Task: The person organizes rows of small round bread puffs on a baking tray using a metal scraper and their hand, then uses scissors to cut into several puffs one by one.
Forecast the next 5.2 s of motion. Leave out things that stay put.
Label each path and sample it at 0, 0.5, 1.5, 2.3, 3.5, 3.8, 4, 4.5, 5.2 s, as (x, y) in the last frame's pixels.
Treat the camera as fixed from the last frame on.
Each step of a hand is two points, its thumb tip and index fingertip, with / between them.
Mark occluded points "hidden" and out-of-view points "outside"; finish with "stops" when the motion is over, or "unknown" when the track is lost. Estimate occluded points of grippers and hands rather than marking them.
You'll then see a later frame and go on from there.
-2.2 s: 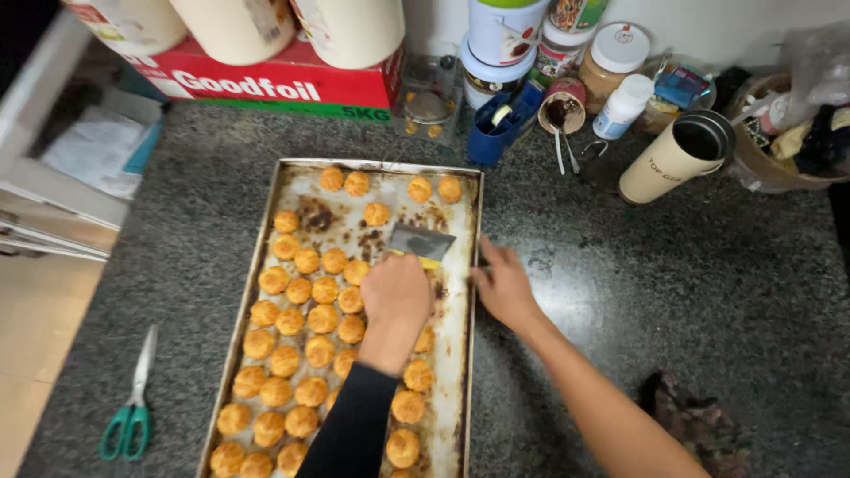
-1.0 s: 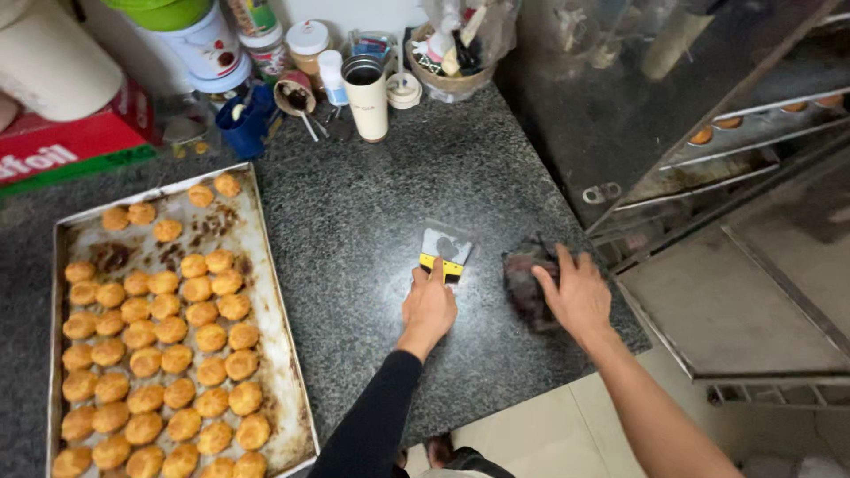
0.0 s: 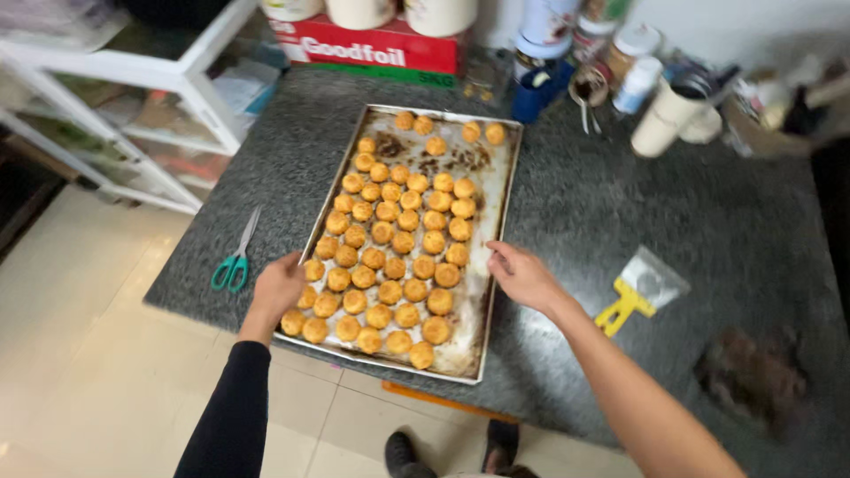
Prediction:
metal baking tray: (402, 228) (410, 237) (457, 260) (434, 229) stops
yellow-handled metal scraper: (636, 295) (637, 303) (660, 305) stops
green-handled scissors: (239, 255) (239, 255) (239, 255) (256, 255) (250, 224) (261, 217) (259, 222) (257, 233) (255, 234)
golden bread puff: (404, 121) (404, 121) (404, 121) (404, 121) (348, 244) (374, 212) (377, 192) (360, 184) (340, 183)
left hand: (301, 268)/(296, 253) (310, 286)/(308, 275) (454, 337)/(458, 340) (242, 274)/(241, 259) (247, 231)/(238, 223) (251, 224)/(253, 218) (242, 226)/(264, 218) (233, 243)/(260, 230) (229, 243)/(254, 232)
right hand: (488, 261)/(488, 243) (587, 324)/(610, 314) (577, 244)/(607, 231) (346, 232)/(357, 223) (328, 246)/(334, 221) (345, 197)/(351, 190) (346, 166)/(345, 165) (342, 160)/(328, 159) (331, 160)/(323, 159)

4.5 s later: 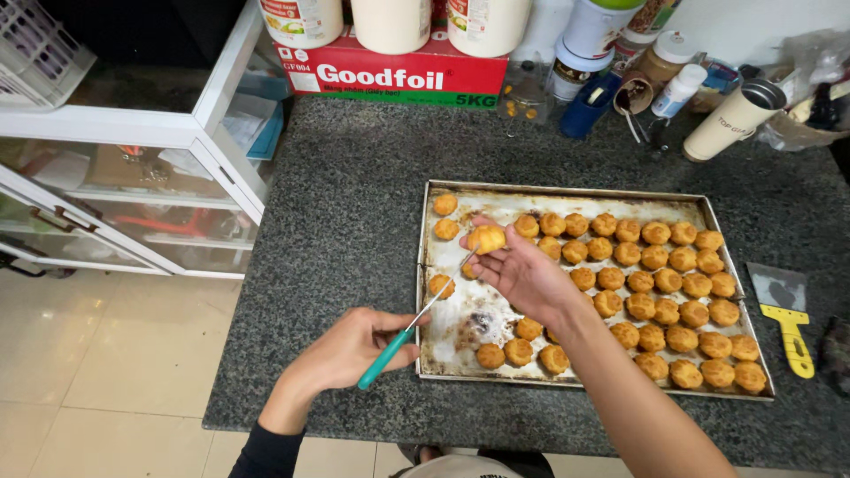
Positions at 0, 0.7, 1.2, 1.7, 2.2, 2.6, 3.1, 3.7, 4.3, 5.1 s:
green-handled scissors: (410, 327) (411, 330) (416, 323) (414, 325) (401, 321) (386, 320) (387, 327) (377, 329) (406, 335) (406, 338)
golden bread puff: (486, 239) (486, 246) (474, 257) (472, 257) (476, 261) (453, 310) (437, 355) stops
golden bread puff: (441, 287) (441, 287) (441, 287) (441, 287) (441, 287) (441, 287) (441, 287) (446, 275) (485, 243) (486, 255)
left hand: (417, 354)/(428, 326) (415, 357)/(422, 330) (411, 355)/(411, 325) (418, 357)/(423, 328) (415, 346)/(420, 317) (401, 342)/(400, 320) (400, 347)/(395, 328) (396, 346)/(388, 327) (420, 364)/(430, 330) (415, 367)/(418, 334)
right hand: (511, 225)/(474, 222) (505, 229)/(475, 225) (491, 237)/(461, 239) (490, 236)/(456, 239) (483, 245)/(465, 246) (458, 320)/(451, 298) (449, 350)/(449, 316) (448, 284)/(450, 257) (507, 231)/(479, 222) (508, 236)/(479, 230)

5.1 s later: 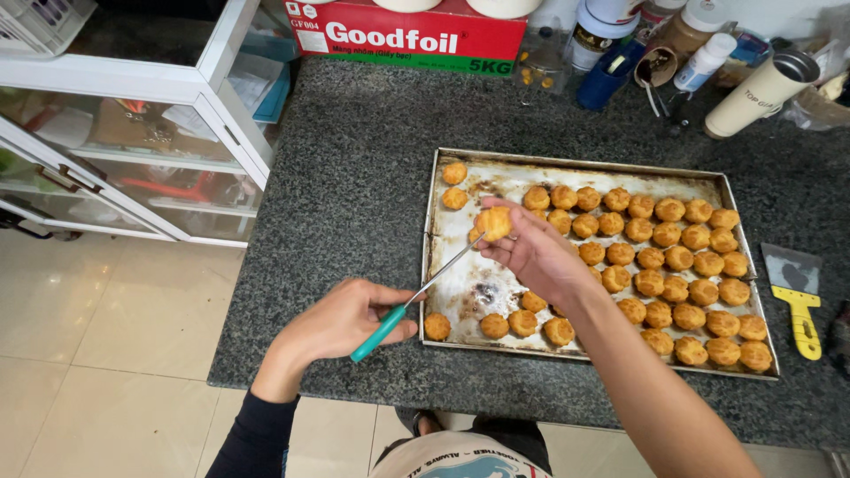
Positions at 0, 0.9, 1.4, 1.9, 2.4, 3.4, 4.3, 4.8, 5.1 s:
green-handled scissors: (408, 303) (414, 302) (389, 289) (385, 296) (380, 291) (424, 292) stops
golden bread puff: (493, 223) (484, 234) (461, 260) (438, 297) stops
golden bread puff: (477, 238) (477, 238) (477, 238) (477, 238) (484, 231) (512, 212) (498, 223) (496, 231) (498, 232)
left hand: (415, 331)/(420, 300) (426, 336)/(430, 302) (407, 314)/(404, 289) (400, 317)/(394, 297) (398, 311)/(389, 289) (434, 321)/(440, 291) (428, 321)/(423, 285) (436, 322)/(435, 285) (439, 325)/(440, 298)
right hand: (515, 206)/(486, 200) (500, 216)/(469, 217) (463, 277)/(453, 248) (454, 284)/(455, 266) (479, 243)/(487, 216) (535, 198)/(498, 191) (516, 203)/(482, 201) (511, 212)/(475, 216) (514, 214)/(478, 213)

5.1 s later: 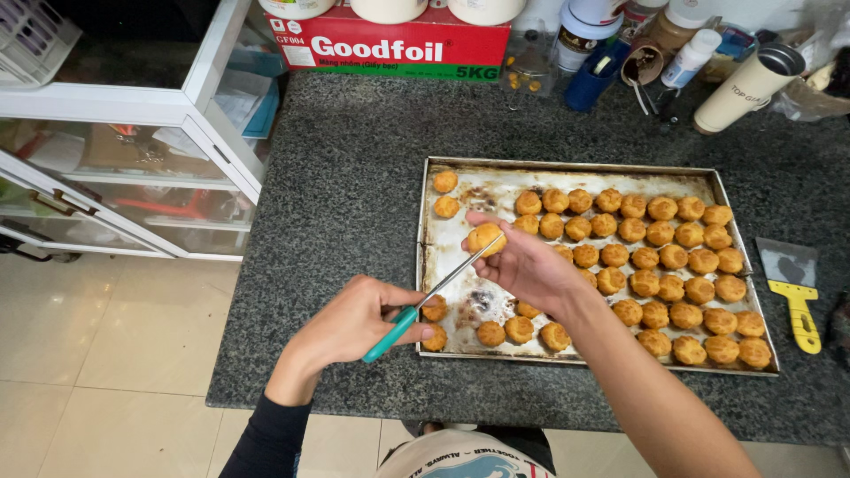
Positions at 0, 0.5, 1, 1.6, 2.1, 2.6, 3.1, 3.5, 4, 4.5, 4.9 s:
green-handled scissors: (418, 304) (388, 298) (378, 298) (367, 261) (384, 249) (384, 266) (392, 280) (390, 283) (397, 280) (383, 275) (373, 270)
golden bread puff: (486, 239) (471, 246) (433, 273) stops
golden bread puff: (445, 206) (445, 206) (445, 206) (443, 196) (457, 159) (460, 171) (459, 185) (460, 193) (456, 206) (459, 207) (459, 212)
left hand: (431, 336)/(431, 308) (408, 322)/(409, 295) (398, 316)/(392, 294) (385, 274)/(377, 263) (398, 264)/(396, 252) (401, 290)/(406, 267) (406, 306)/(411, 279) (403, 308)/(403, 278) (408, 308)/(404, 273) (405, 301)/(410, 272) (396, 290)/(394, 270)
right hand: (502, 220)/(467, 220) (469, 248)/(458, 230) (431, 279)/(438, 262) (447, 216)/(447, 189) (476, 163)/(459, 161) (484, 173)/(457, 164) (483, 176)/(451, 173) (483, 180)/(452, 177) (477, 188)/(443, 195) (469, 195)/(444, 194) (461, 219)/(450, 200)

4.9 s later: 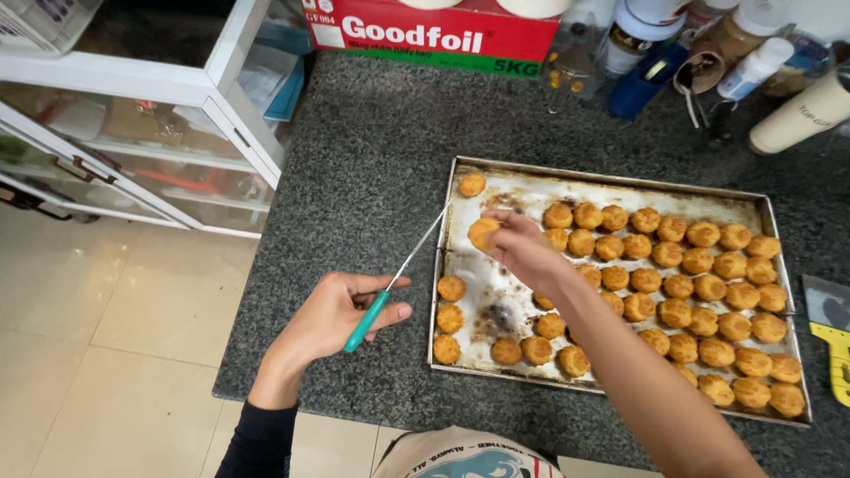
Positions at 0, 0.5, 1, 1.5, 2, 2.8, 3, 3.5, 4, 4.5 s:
green-handled scissors: (388, 288) (392, 285) (396, 262) (395, 255) (421, 287) (423, 291) (424, 291) (419, 293) (393, 276) (402, 269)
golden bread puff: (485, 234) (453, 262) stops
golden bread puff: (471, 185) (471, 185) (475, 188) (495, 173) (519, 196) (501, 218) (496, 226) (496, 223) (491, 215) (455, 236)
left hand: (410, 314)/(409, 288) (409, 303)/(406, 286) (412, 279)/(407, 265) (411, 274)/(407, 257) (435, 317)/(446, 285) (436, 323)/(432, 284) (433, 325)/(432, 286) (437, 328)/(440, 295) (411, 302)/(408, 277) (417, 290)/(412, 272)
right hand: (485, 234)/(474, 211) (465, 254)/(467, 248) (469, 199)/(486, 174) (506, 173)/(490, 165) (548, 177)/(504, 175) (516, 198)/(481, 204) (514, 202)/(478, 211) (511, 202)/(474, 203) (487, 223)/(482, 199) (475, 237)/(486, 213)

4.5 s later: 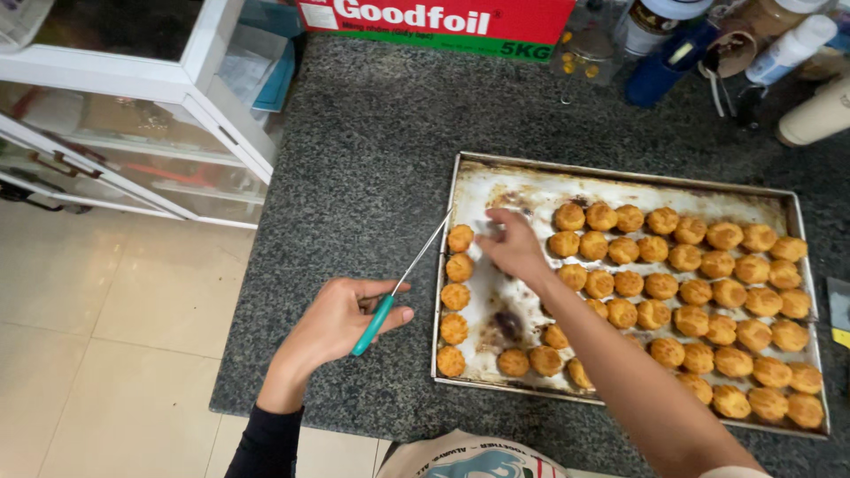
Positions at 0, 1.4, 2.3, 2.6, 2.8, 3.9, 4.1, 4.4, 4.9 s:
green-handled scissors: (393, 292) (413, 347) (421, 345) (430, 346) (429, 350) (398, 322) (386, 302) (383, 291) (402, 279)
golden bread puff: (513, 362) (551, 251) (535, 255) (515, 277) (525, 268) (520, 252) (492, 218) (459, 212) (460, 217)
left hand: (409, 317)/(405, 293) (431, 382)/(438, 341) (435, 386)/(435, 336) (443, 390)/(438, 336) (446, 397)/(440, 340) (417, 356)/(421, 318) (407, 332)/(407, 301) (402, 312)/(400, 287) (419, 300)/(417, 278)
right hand: (473, 242)/(485, 215) (578, 250)/(546, 227) (573, 232)/(528, 217) (539, 258)/(505, 242) (554, 246)/(516, 233) (520, 245)/(504, 222) (486, 220)/(489, 205) (450, 215)/(464, 200) (555, 222)/(561, 215)

